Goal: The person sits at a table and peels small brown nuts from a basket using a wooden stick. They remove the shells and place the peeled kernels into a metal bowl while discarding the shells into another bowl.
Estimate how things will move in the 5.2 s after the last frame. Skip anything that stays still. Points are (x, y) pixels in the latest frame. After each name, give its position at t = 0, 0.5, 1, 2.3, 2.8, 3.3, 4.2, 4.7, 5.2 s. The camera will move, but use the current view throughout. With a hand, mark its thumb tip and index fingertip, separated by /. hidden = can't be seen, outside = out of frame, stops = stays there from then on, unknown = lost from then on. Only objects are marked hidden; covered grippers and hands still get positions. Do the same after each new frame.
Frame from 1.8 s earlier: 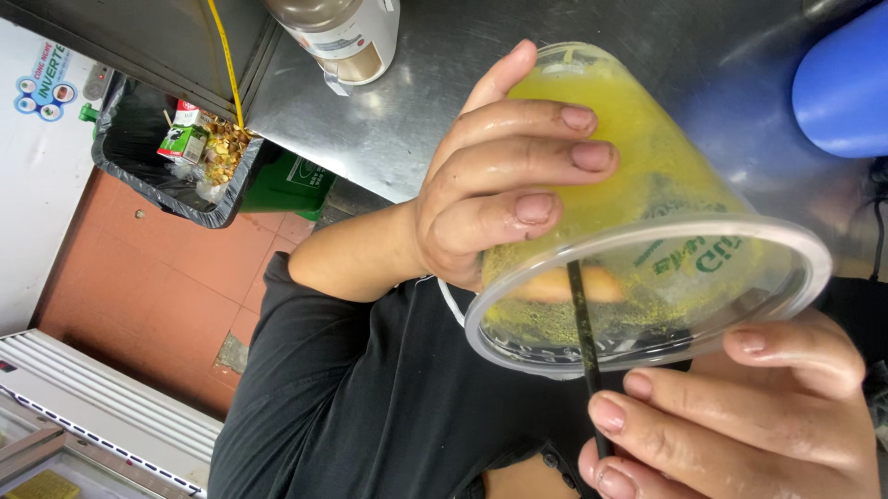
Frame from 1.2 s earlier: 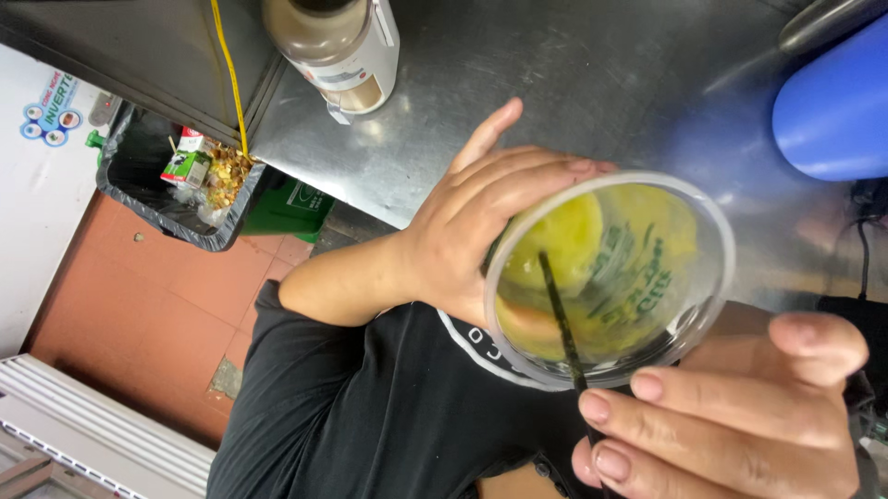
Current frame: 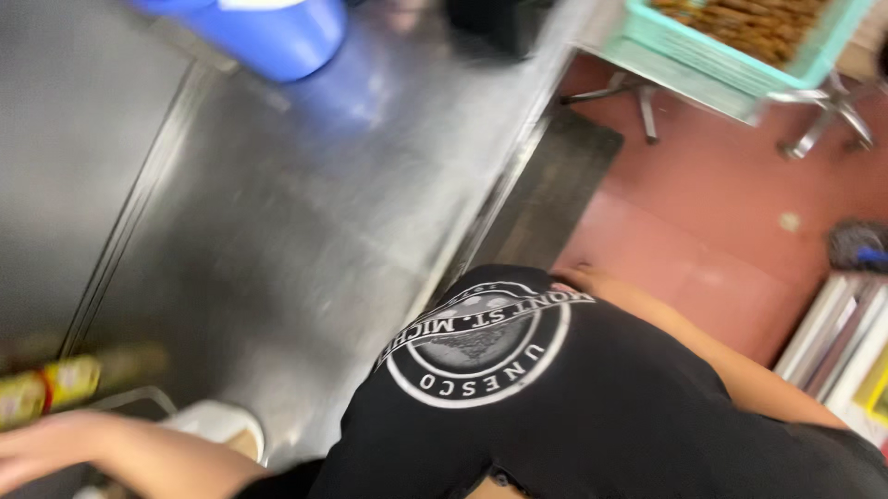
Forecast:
thin wooden stick: hidden hidden hidden (645, 86) (645, 86) (645, 86) (639, 89) (655, 16) outside
left hand: (116, 361)/(101, 370) (431, 264)/(426, 238) (469, 196)/(451, 205) (559, 253)/(545, 274) (553, 235)/(547, 253) (556, 200)/(548, 216) (537, 292)/(532, 283) (516, 175)/(480, 122) (477, 151)/(472, 134)
right hand: (556, 291)/(549, 277) (619, 330)/(626, 309) (696, 290)/(701, 309) (714, 0)/outside outside outside (669, 73)/(631, 71) (658, 32)/(651, 27) (743, 5)/outside

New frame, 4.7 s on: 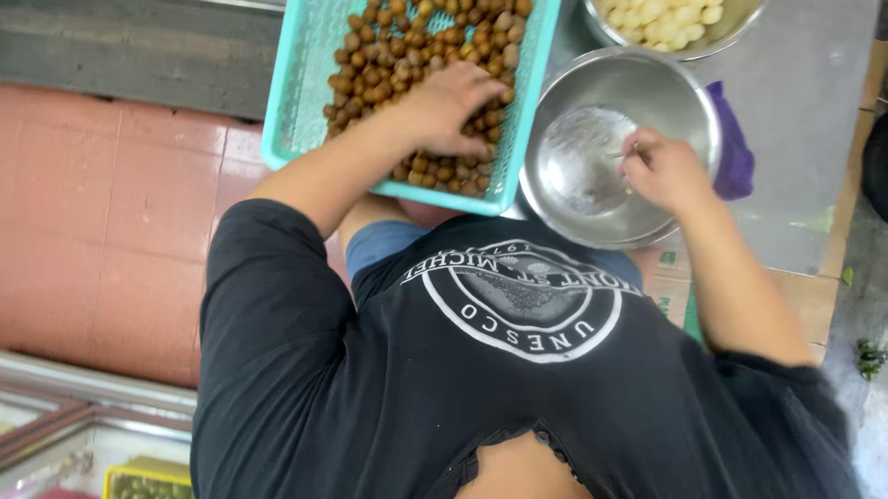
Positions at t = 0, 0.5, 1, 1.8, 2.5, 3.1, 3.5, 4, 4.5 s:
thin wooden stick: (631, 154) (650, 165) (636, 185) (649, 199) (660, 189) (674, 204) (669, 207) (664, 203) (657, 196)
small round brown longan: hidden hidden hidden outside (572, 135) (582, 154) (596, 159) (599, 175) (602, 148)
left hand: (478, 151)/(494, 90) (469, 101)/(478, 85) (457, 67)/(450, 57) outside (564, 120)/(589, 122) (589, 144)/(598, 145) (589, 142)/(600, 162) (595, 196)/(614, 186) (594, 164)/(606, 131)
right hand: (623, 163)/(624, 155) (660, 199)/(656, 171) (640, 189)/(629, 174) (651, 207)/(648, 180) (620, 180)/(624, 132) (605, 174)/(608, 151) (615, 172)/(613, 138) (633, 166)/(628, 148) (632, 183)/(629, 166)

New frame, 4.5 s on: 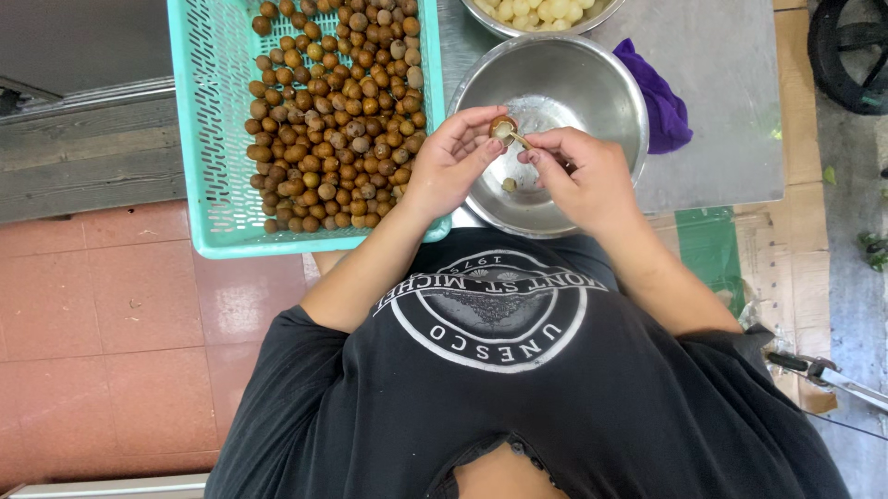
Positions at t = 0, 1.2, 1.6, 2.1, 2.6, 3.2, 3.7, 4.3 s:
thin wooden stick: (561, 162) (581, 159) (568, 175) (558, 171) (550, 135) (556, 156) (583, 160) (561, 162)
small round brown longan: (502, 130) (496, 137) (500, 152) (495, 134) (506, 127) (492, 103) (505, 126) (506, 134)
left hand: (499, 148)/(500, 113) (492, 116)/(495, 127) (497, 123)/(489, 157) (492, 112)/(501, 149) (503, 138)/(517, 109) (488, 122)/(486, 87) (499, 141)/(496, 113) (475, 122)/(482, 111)
right hand: (537, 156)/(530, 140) (515, 146)/(516, 136) (522, 156)/(515, 156) (537, 148)/(524, 156) (522, 132)/(521, 120) (531, 141)/(532, 129) (526, 150)/(508, 108) (529, 146)/(527, 118)

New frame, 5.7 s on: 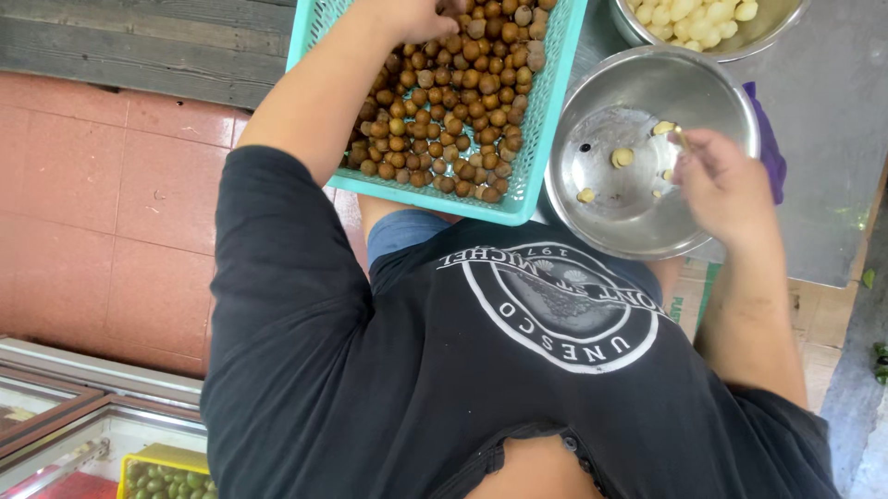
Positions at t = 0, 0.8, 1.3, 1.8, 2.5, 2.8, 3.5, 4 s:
thin wooden stick: (698, 166) (652, 197) (650, 204) (682, 192) (670, 196) (685, 178) (656, 188) (677, 214)
small round brown longan: hidden hidden hidden (600, 127) (596, 144) (564, 194) (613, 137) (612, 153)
right hand: (684, 156)/(677, 137) (632, 189)/(622, 170) (630, 197)/(622, 164) (626, 164)/(628, 116) (618, 164)/(616, 133) (637, 154)/(637, 129) (640, 171)/(636, 159) (629, 178)/(636, 170)

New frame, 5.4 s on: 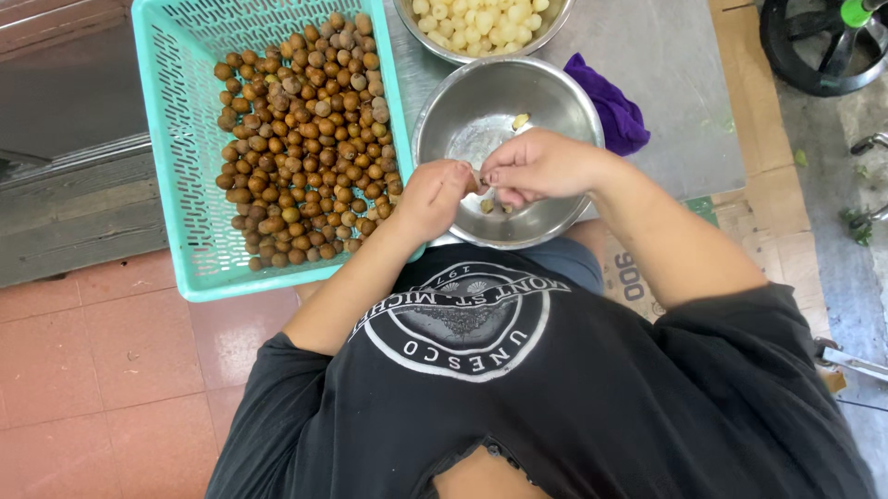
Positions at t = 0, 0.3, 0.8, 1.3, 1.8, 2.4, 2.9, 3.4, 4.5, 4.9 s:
thin wooden stick: (534, 182) (527, 176) (505, 149) (506, 127) (554, 163) (512, 145) (550, 123) (543, 19) (539, 159) (518, 169)
small round brown longan: (472, 182) (464, 159) (463, 146) (468, 142) (466, 134) (476, 130) (526, 97) hidden hidden hidden
left hand: (462, 163)/(472, 190) (452, 136)/(464, 177) (462, 159)/(471, 125) (453, 141)/(464, 127) (458, 141)/(459, 125) (463, 130)/(474, 120) (470, 134)/(475, 128) (279, 210)/(261, 195) (439, 154)/(452, 134) (449, 154)/(456, 138)
right hand: (492, 176)/(485, 187) (495, 159)/(490, 174) (478, 150)/(476, 138) (488, 130)/(490, 127) (508, 159)/(478, 123) (488, 139)/(474, 122) (533, 94)/(528, 77) (550, 25)/outside (476, 168)/(438, 136) (465, 159)/(443, 134)

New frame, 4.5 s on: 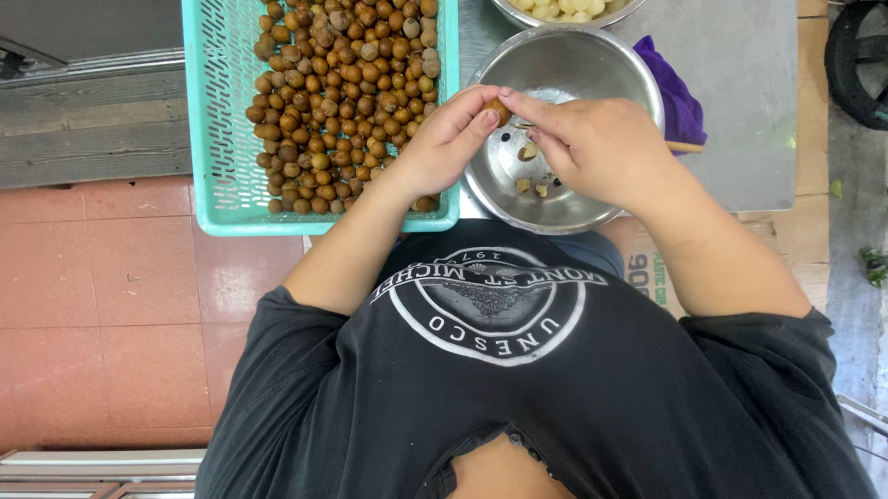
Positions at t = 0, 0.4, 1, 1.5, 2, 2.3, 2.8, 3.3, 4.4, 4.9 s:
thin wooden stick: (608, 137) (580, 145) (595, 134) (575, 145) (602, 157) (593, 163) (607, 150) (571, 161) (545, 127) (565, 123)
small round brown longan: (495, 112) (499, 113) (502, 161) (516, 110) (515, 126) (494, 147) (508, 141) (506, 133) (522, 124) (517, 92)
left hand: (496, 118)/(512, 99) (505, 120)/(514, 104) (501, 158)/(513, 166) (517, 130)/(523, 93) (513, 136)/(517, 123) (502, 107)/(498, 154) (507, 121)/(511, 129) (498, 95)/(514, 140) (517, 132)/(528, 113) (507, 109)/(506, 76)
right hand: (536, 138)/(503, 97) (524, 127)/(508, 96) (552, 109)/(543, 90) (551, 134)/(546, 121) (541, 144)/(541, 133) (527, 153)/(534, 145) (535, 147)/(536, 136) (532, 139)/(523, 157) (537, 130)/(541, 117) (544, 128)/(548, 107)

